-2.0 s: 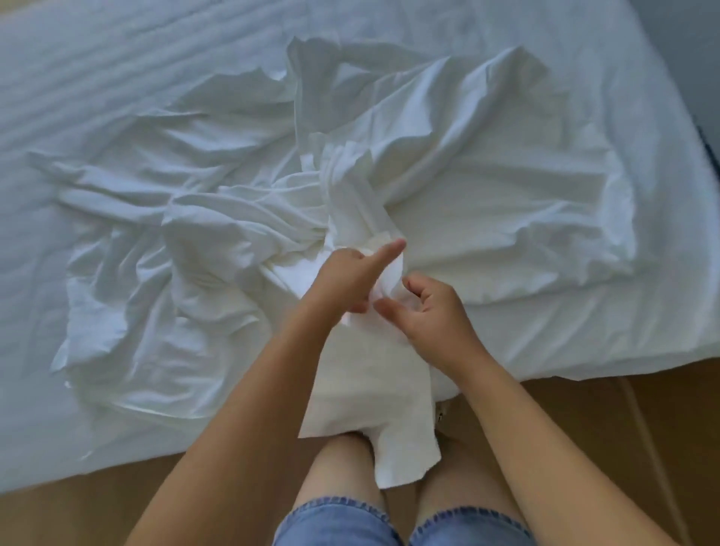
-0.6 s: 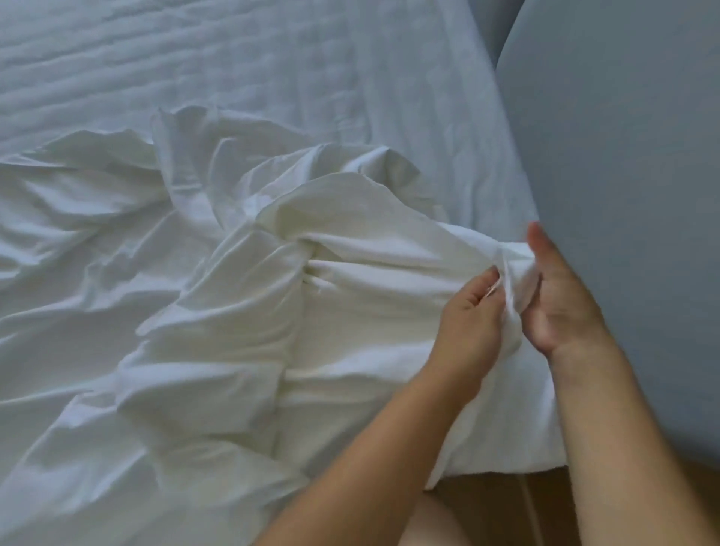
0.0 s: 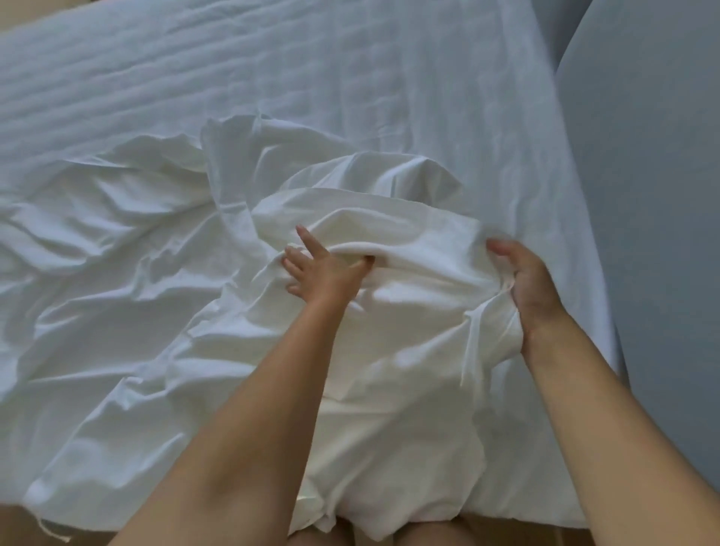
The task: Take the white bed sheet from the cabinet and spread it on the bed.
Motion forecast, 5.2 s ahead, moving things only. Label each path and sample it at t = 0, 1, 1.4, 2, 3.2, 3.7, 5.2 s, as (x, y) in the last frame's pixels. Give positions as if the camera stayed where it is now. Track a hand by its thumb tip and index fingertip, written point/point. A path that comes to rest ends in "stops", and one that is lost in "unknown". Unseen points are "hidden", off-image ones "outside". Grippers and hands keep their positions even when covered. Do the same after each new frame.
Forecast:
white bed sheet: (264, 315) (271, 310) (283, 301) (354, 280) (349, 315) (178, 321) (126, 308)
left hand: (373, 254)/(298, 226) (235, 277)/(230, 263) (429, 258)/(401, 266) (468, 280)/(446, 246) (366, 380)/(328, 329) (162, 342)/(156, 333) (126, 320)/(134, 322)
right hand: (475, 245)/(455, 243) (432, 247)/(431, 253) (426, 250)/(423, 238) (515, 249)/(593, 239) (413, 383)/(446, 354) (147, 337)/(192, 325) (108, 211)/(102, 207)

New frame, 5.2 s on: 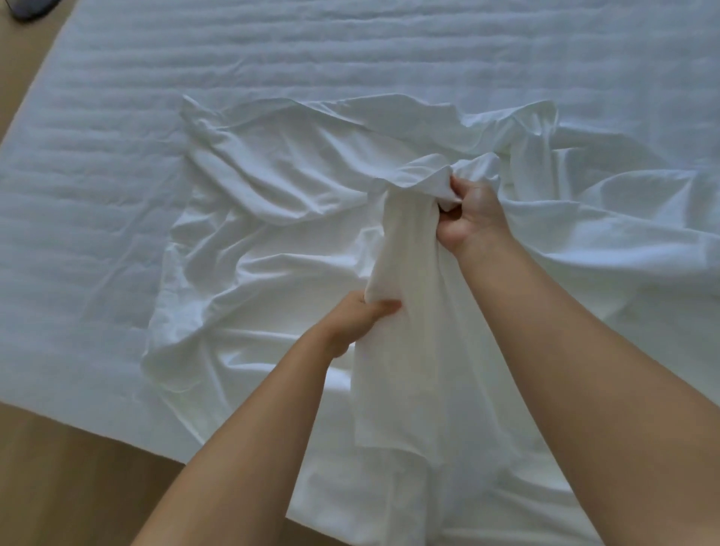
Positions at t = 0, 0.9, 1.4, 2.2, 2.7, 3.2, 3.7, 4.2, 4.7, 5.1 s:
white bed sheet: (411, 293) (358, 232) (358, 217) (406, 236) (421, 233) (422, 219) (436, 227) (470, 245) (537, 279) (555, 297)
left hand: (400, 305)/(399, 308) (321, 198)/(322, 193) (338, 179)/(307, 158) (394, 185)/(386, 186) (440, 190)/(424, 153) (403, 92)/(410, 94) (491, 160)/(491, 156) (403, 111)/(375, 114) (554, 211)/(528, 204) (549, 219)/(576, 171)
right hand: (442, 177)/(428, 169) (382, 192)/(422, 167) (403, 150)/(443, 106) (443, 184)/(466, 178) (402, 126)/(398, 130) (452, 95)/(460, 96) (504, 113)/(497, 138) (532, 230)/(575, 222) (616, 241)/(657, 262) (651, 297)/(675, 274)

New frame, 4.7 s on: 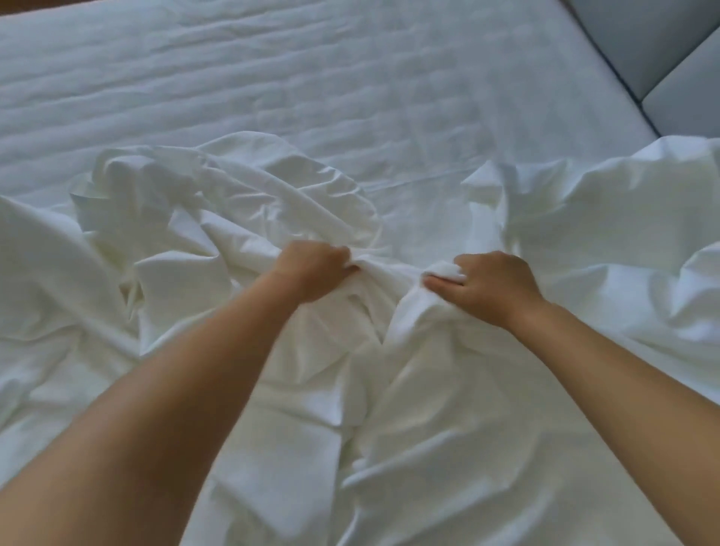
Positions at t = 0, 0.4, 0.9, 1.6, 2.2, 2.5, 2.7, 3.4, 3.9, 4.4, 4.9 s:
white bed sheet: (371, 343) (398, 353) (401, 357) (297, 406) (225, 427) (169, 405) (159, 390) (203, 333) (196, 325) (451, 177) (526, 175)
left hand: (360, 260)/(337, 256) (360, 269)/(363, 211) (279, 213)/(252, 218) (251, 429)/(164, 379) (177, 402)/(134, 390) (98, 415)/outside (56, 420)/outside (118, 342)/(73, 368) (102, 316)/(90, 320) (401, 43)/(379, 51) (523, 172)/(502, 139)
right hand: (422, 278)/(466, 286) (479, 318)/(489, 284) (510, 328)/(503, 299) (345, 434)/(347, 337) (293, 534)/(300, 491) (163, 330)/(212, 229) (193, 340)/(214, 257) (214, 269)/(202, 186) (219, 231)/(228, 215) (527, 23)/(583, 0) (551, 190)/(619, 161)

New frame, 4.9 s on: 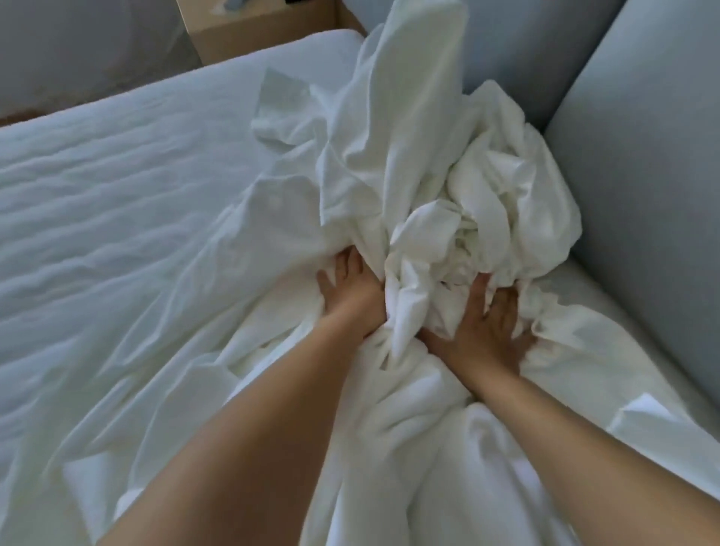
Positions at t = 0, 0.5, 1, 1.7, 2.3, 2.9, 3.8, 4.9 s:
white bed sheet: (394, 293) (369, 360) (364, 472) outside outside outside hidden hidden
left hand: (396, 282)/(368, 244) (475, 429)/(428, 357) outside outside unknown
right hand: (414, 323)/(495, 267) (450, 368)/(487, 301) outside/(509, 537) outside unknown

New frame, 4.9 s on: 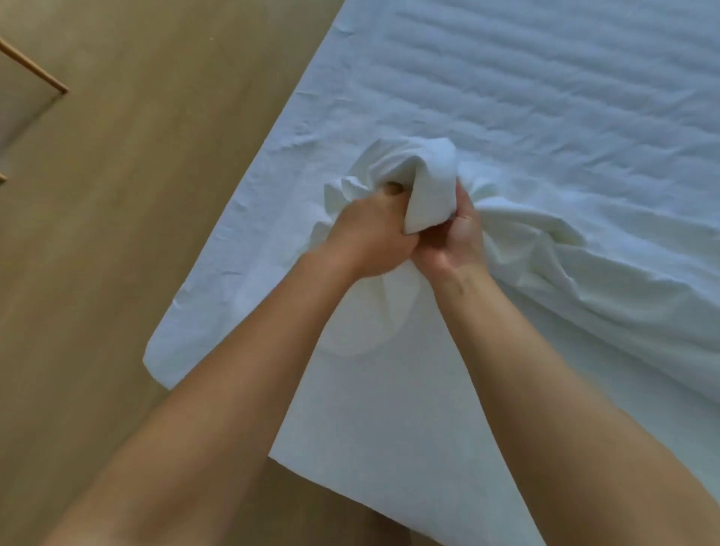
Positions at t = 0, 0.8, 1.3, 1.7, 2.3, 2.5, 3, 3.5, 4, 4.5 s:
white bed sheet: (501, 242) (519, 204) (484, 238) (475, 242) (503, 270) (485, 284) (509, 291) (545, 310) (564, 233) (584, 268)
left hand: (419, 214)/(422, 200) (392, 195)/(353, 189) (320, 340)/(349, 335) (378, 205)/(366, 221) (401, 423)/(412, 407) (406, 283)/(389, 291) (473, 361)/(462, 341) (444, 273)/(437, 267) (506, 136)/(483, 103) (520, 371)/(549, 394)
right hand: (446, 175)/(414, 171) (451, 212)/(480, 178) (435, 292)/(444, 299) (437, 259)/(437, 262) (443, 278)/(450, 294) (438, 312)/(451, 331) (484, 302)/(491, 288) (504, 369)/(510, 364) (417, 231)/(413, 234) (623, 290)/(583, 289)

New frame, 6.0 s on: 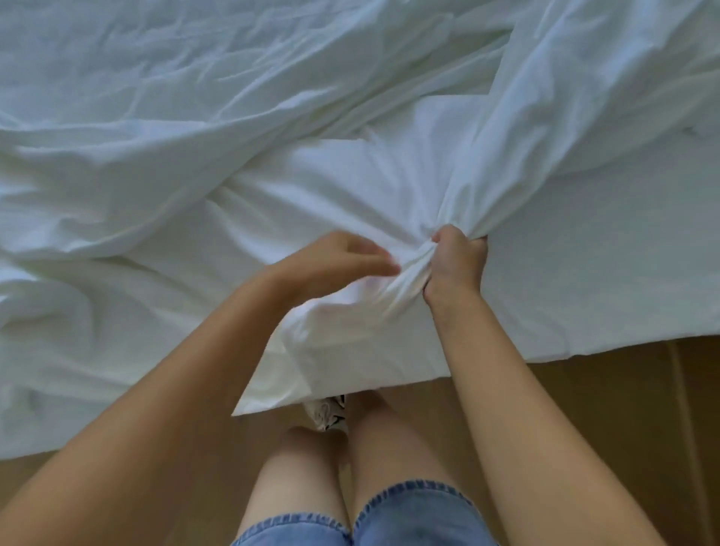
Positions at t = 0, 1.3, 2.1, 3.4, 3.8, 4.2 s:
white bed sheet: (349, 191) (560, 206) (603, 163) outside (665, 173) (607, 132)
left hand: (400, 272)/(396, 277) (701, 335)/(691, 325) outside outside (652, 142)/(648, 79) (615, 94)/(606, 88)
right hand: (432, 242)/(442, 213) (652, 246)/(647, 232) outside outside outside (655, 113)/(651, 77)

